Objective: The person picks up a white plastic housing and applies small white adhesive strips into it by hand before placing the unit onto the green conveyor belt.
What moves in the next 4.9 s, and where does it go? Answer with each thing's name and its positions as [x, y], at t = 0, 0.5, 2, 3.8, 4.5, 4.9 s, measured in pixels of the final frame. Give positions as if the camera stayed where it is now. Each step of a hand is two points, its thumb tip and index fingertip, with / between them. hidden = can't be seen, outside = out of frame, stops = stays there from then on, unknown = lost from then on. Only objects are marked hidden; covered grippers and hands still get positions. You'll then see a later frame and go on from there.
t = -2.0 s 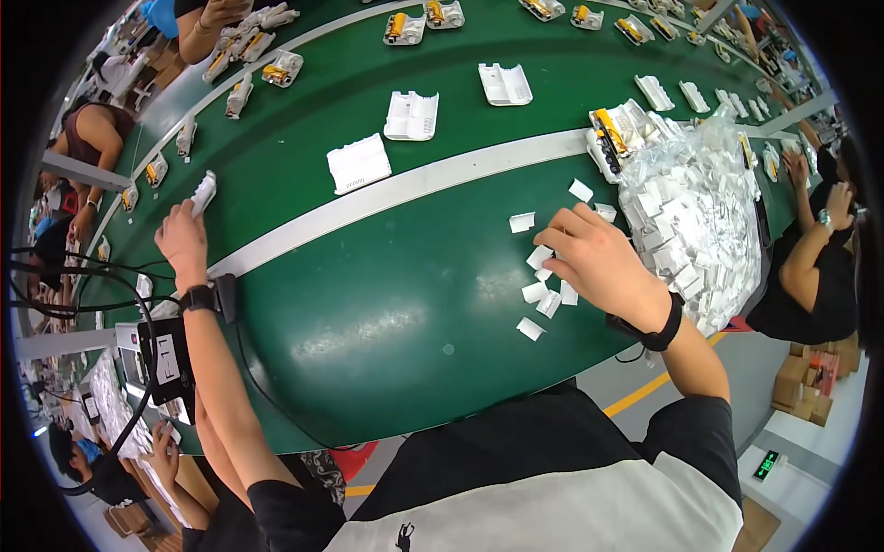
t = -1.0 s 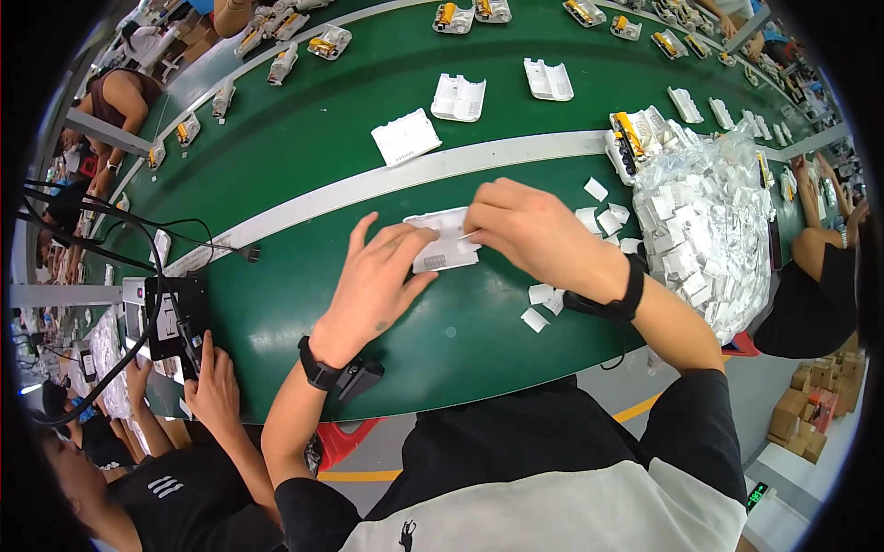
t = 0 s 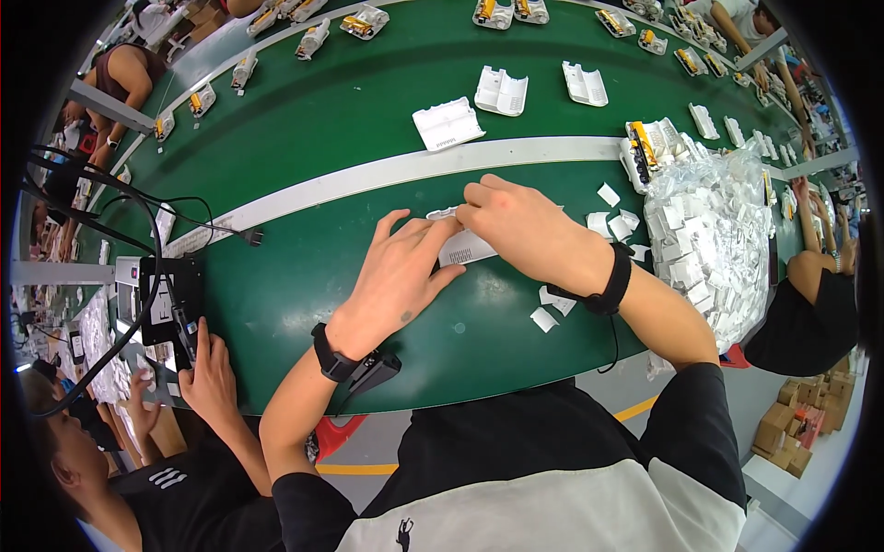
white plastic housing: [463, 237] [463, 234] [461, 228] [439, 114] stops
white plastic housing: [164, 224] [164, 224] [164, 224] [191, 214] [420, 230] [438, 239]
left hand: [451, 271]/[458, 223] [453, 269]/[454, 229] [451, 263]/[463, 225] [186, 205]/[177, 197] [396, 228]/[384, 243] [422, 240]/[443, 230]
right hand: [490, 227]/[472, 221] [481, 223]/[479, 220] [478, 222]/[477, 218] [543, 240]/[534, 233] [530, 258]/[532, 252] [530, 255]/[533, 248]

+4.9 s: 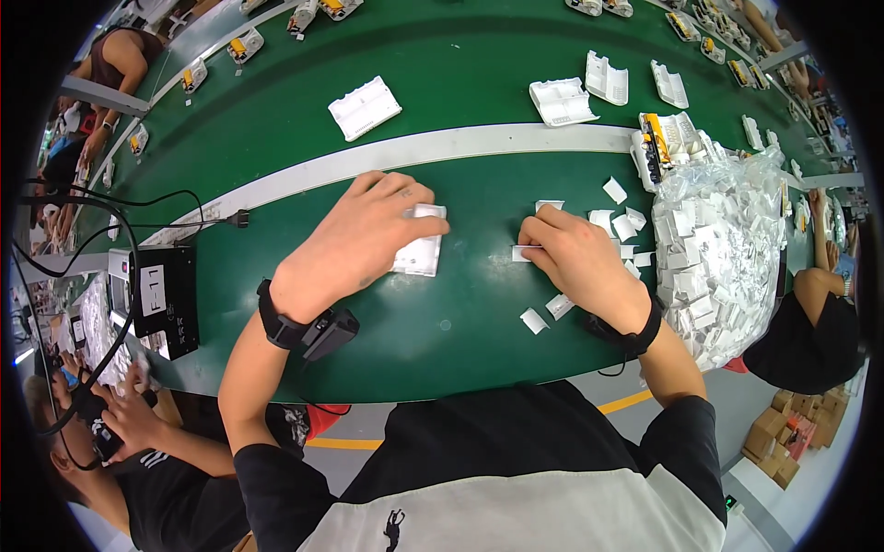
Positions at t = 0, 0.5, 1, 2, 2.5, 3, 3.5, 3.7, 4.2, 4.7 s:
white plastic housing: [418, 240] [460, 251] [467, 244] [471, 256] [329, 134] [315, 125] [342, 111] [377, 96] stops
small white strip: [522, 254] [506, 234] [481, 233] hidden hidden hidden hidden hidden hidden hidden
left hand: [413, 229]/[434, 220] [435, 252]/[425, 242] [455, 247]/[442, 239] [452, 239]/[441, 231] [323, 153]/[312, 149] [303, 153]/[294, 137] [341, 162]/[332, 138] [403, 184]/[401, 156] [372, 171]/[369, 149] [427, 200]/[430, 182]
right hand: [528, 248]/[532, 242] [516, 233]/[522, 228] [495, 233]/[497, 228] [502, 234]/[497, 223] [602, 224]/[602, 200] [586, 214]/[579, 182] [608, 154]/[577, 150] [605, 158]/[567, 155] [506, 167]/[471, 177] [553, 144]/[508, 151]

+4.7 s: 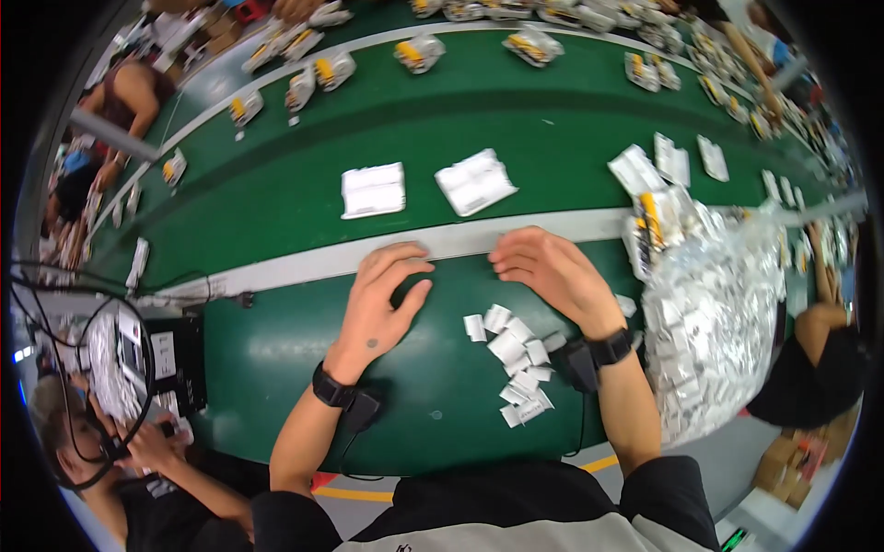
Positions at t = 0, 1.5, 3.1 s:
left hand: [422, 288]/[425, 271] [425, 302]/[425, 287] [421, 307]/[425, 290]
right hand: [544, 239]/[501, 243] [529, 246]/[520, 251] [511, 262]/[506, 262]

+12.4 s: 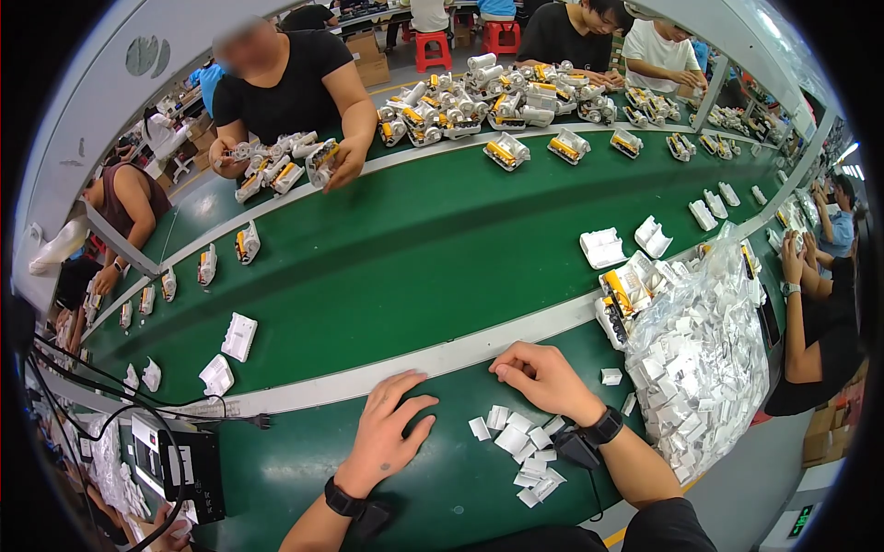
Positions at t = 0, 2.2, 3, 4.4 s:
white plastic housing: [239, 335] [266, 326] [423, 390] [420, 397]
small white strip: hidden [502, 366] [458, 389] hidden
left hand: [428, 421]/[432, 403] [276, 349]/[266, 338] [421, 416]/[421, 406] [414, 421]/[416, 395]
right hand: [499, 370]/[495, 369] [501, 361]/[505, 352] [467, 386]/[472, 381] [436, 377]/[434, 374]

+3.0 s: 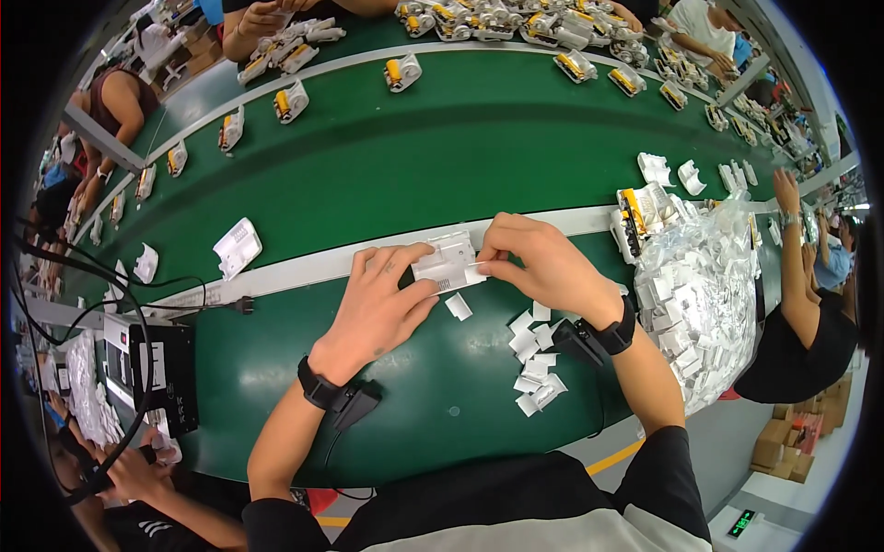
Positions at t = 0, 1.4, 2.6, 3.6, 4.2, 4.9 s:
white plastic housing: [446, 261] [439, 270] [386, 194] [401, 176] stops
white plastic housing: [238, 247] [238, 247] [238, 247] [333, 251] [411, 289] [475, 316]
small white strip: [459, 306] [459, 306] [459, 306] [492, 291] [465, 280] [487, 292]
left hand: [428, 299]/[430, 287] [419, 305]/[426, 275] [357, 229]/[361, 194] [321, 259]/[315, 255] [405, 293]/[404, 273] [400, 303]/[414, 284]
right hand: [484, 269]/[490, 264] [445, 261]/[443, 257] [444, 295]/[452, 267] [494, 287]/[502, 280] [481, 276]/[484, 270] [470, 285]/[478, 273]

